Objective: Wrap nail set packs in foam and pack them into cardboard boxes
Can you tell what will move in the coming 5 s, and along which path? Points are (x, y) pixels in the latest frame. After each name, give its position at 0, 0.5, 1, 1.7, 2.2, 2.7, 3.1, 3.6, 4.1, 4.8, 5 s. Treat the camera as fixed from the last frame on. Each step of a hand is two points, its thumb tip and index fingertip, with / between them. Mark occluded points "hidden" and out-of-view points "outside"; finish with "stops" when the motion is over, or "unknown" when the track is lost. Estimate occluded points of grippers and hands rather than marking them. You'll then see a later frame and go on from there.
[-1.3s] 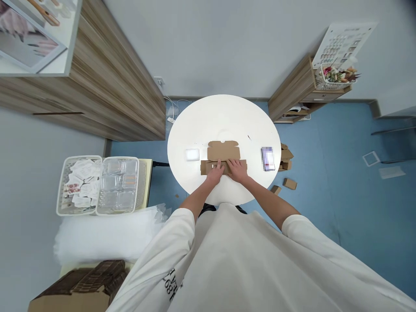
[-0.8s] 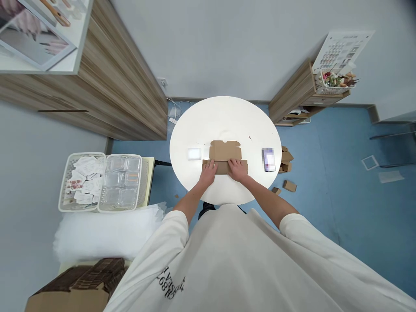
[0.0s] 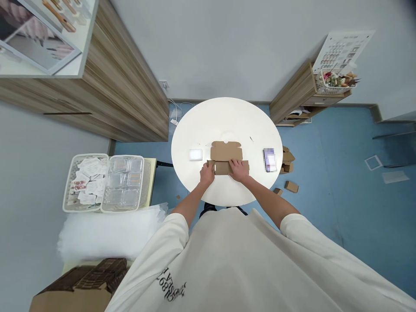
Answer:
left hand: (212, 172)/(213, 164) (219, 168)/(217, 164) (217, 168)/(215, 167) (215, 168)/(215, 170) (220, 169)/(215, 164) (216, 176)/(219, 160) stops
right hand: (229, 173)/(228, 161) (230, 173)/(229, 160) (229, 175)/(228, 160) (229, 174)/(228, 161) (230, 173)/(229, 161) (229, 174)/(228, 161) (245, 174)/(251, 166) (244, 174)/(248, 162) (242, 172)/(241, 164) (236, 168)/(237, 168) (236, 168)/(238, 167)

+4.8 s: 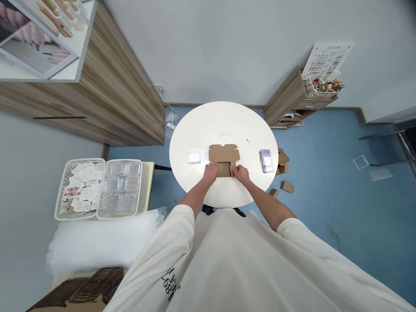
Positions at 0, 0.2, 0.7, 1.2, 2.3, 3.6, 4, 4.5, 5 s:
white foam-wrapped nail pack: (194, 158) (194, 158) (194, 158) (194, 158) (194, 158) (227, 171) stops
left hand: (216, 177)/(219, 161) (216, 177)/(218, 161) (213, 177)/(217, 162) (214, 176)/(217, 162) (194, 160)/(187, 159) (223, 169)/(224, 167) (222, 168)/(222, 162) (209, 155)/(210, 153) (212, 151)/(213, 155)
right hand: (234, 169)/(235, 170) (235, 169)/(236, 169) (236, 169)/(236, 167) (231, 178)/(231, 166) (232, 176)/(229, 162) (232, 176)/(230, 163) (232, 176)/(230, 163) (237, 160)/(242, 154) (239, 154)/(236, 156)

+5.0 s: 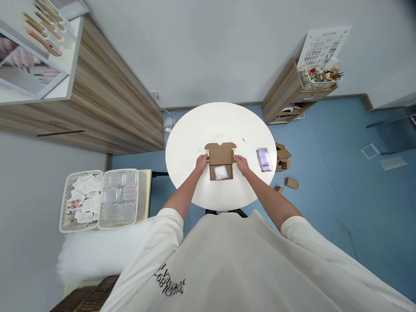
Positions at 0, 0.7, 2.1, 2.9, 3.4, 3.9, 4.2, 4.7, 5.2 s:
brown cardboard mailer box: (221, 162) (221, 167) (219, 172) (219, 168) (218, 168) (219, 167) (218, 167) (219, 174) (217, 179)
left hand: (207, 154)/(209, 158) (202, 153)/(210, 160) (214, 176)/(207, 168) (210, 171)/(208, 162) (209, 171)/(209, 163) (208, 168)/(208, 163) (208, 171)/(207, 164) (208, 178)/(208, 174) (210, 187)/(210, 183)
right hand: (234, 155)/(232, 158) (241, 154)/(233, 157) (227, 179)/(231, 166) (227, 171)/(231, 159) (228, 166)/(229, 162) (231, 166)/(229, 163) (230, 169)/(230, 160) (231, 177)/(229, 173) (227, 186)/(226, 181)

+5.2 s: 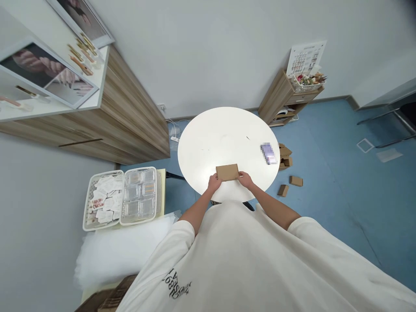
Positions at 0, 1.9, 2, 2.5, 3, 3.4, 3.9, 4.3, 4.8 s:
brown cardboard mailer box: (228, 172) (283, 163) (288, 159) (277, 179) stops
left hand: (222, 180)/(221, 176) (314, 163)/(312, 159) (315, 161)/(312, 156) (306, 162)/(298, 153) (298, 162)/(291, 153) (283, 161)/(276, 153) (250, 174)/(243, 166) (209, 197)/(203, 190) (182, 208)/(178, 202)
right hand: (237, 178)/(236, 174) (323, 165)/(324, 162) (325, 162)/(328, 159) (313, 166)/(309, 163) (307, 164)/(303, 160) (291, 161)/(286, 157) (261, 167)/(256, 164) (221, 190)/(217, 186) (195, 194)/(191, 192)

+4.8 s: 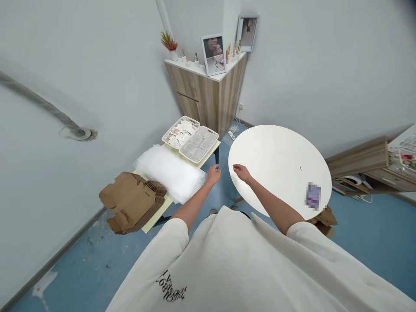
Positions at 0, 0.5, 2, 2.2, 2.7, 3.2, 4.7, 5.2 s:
clear hinged plastic case: hidden hidden (226, 144) (243, 154) (268, 180) (268, 183) (269, 180) (269, 179)
left hand: (219, 171)/(219, 166) (203, 155)/(203, 151) (226, 150)/(223, 143) (241, 160)/(241, 153) (266, 185)/(266, 178) (264, 188)/(264, 183) (263, 183)/(264, 182) (265, 183)/(265, 177)
right hand: (234, 169)/(232, 167) (225, 160)/(223, 157) (230, 146)/(229, 147) (249, 156)/(247, 156) (274, 183)/(273, 181) (274, 191)/(273, 188) (275, 186)/(271, 187) (274, 184)/(273, 180)

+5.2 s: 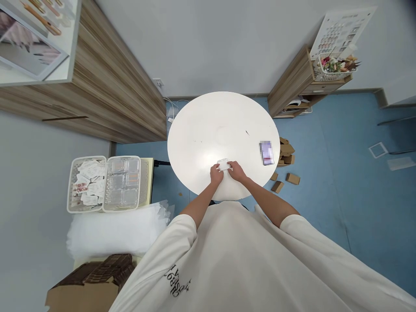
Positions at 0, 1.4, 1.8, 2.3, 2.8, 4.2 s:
left hand: (222, 172)/(220, 165) (220, 166)/(218, 163) (220, 173)/(215, 166) (224, 177)/(221, 170) (212, 175)/(210, 170) (82, 202)/(82, 197)
right hand: (230, 169)/(227, 163) (230, 170)/(225, 167) (231, 164)/(229, 159) (232, 175)/(230, 170) (233, 170)/(230, 166) (115, 192)/(112, 192)

